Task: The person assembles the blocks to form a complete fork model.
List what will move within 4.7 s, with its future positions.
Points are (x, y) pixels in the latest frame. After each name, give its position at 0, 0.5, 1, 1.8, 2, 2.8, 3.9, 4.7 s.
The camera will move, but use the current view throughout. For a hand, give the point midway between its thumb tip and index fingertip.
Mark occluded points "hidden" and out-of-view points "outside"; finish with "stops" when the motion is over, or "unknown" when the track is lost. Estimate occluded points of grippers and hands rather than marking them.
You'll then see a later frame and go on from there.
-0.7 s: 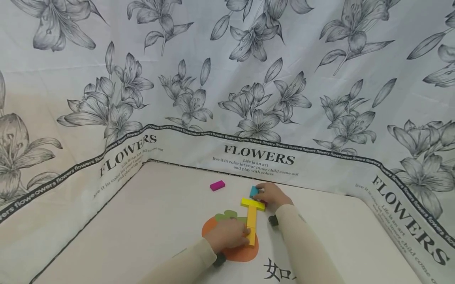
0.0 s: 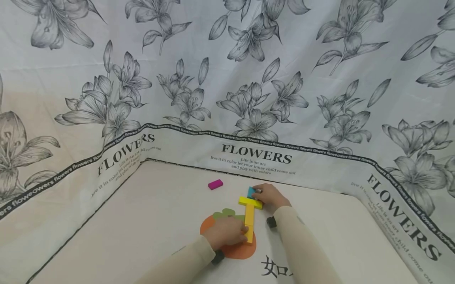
left hand: (254, 236) (253, 236) (254, 236) (254, 235) (254, 235) (251, 227) (235, 191) (229, 186)

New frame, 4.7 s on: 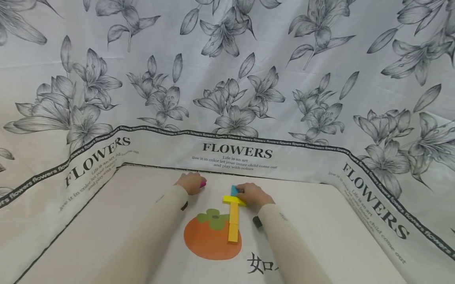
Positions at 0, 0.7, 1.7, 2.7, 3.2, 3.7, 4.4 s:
magenta rectangular block: (202, 183) (202, 184) (203, 185) (207, 190) (211, 189) (217, 189) (221, 190)
left hand: (211, 185) (211, 184) (211, 187) (213, 194) (216, 191) (223, 191) (227, 192)

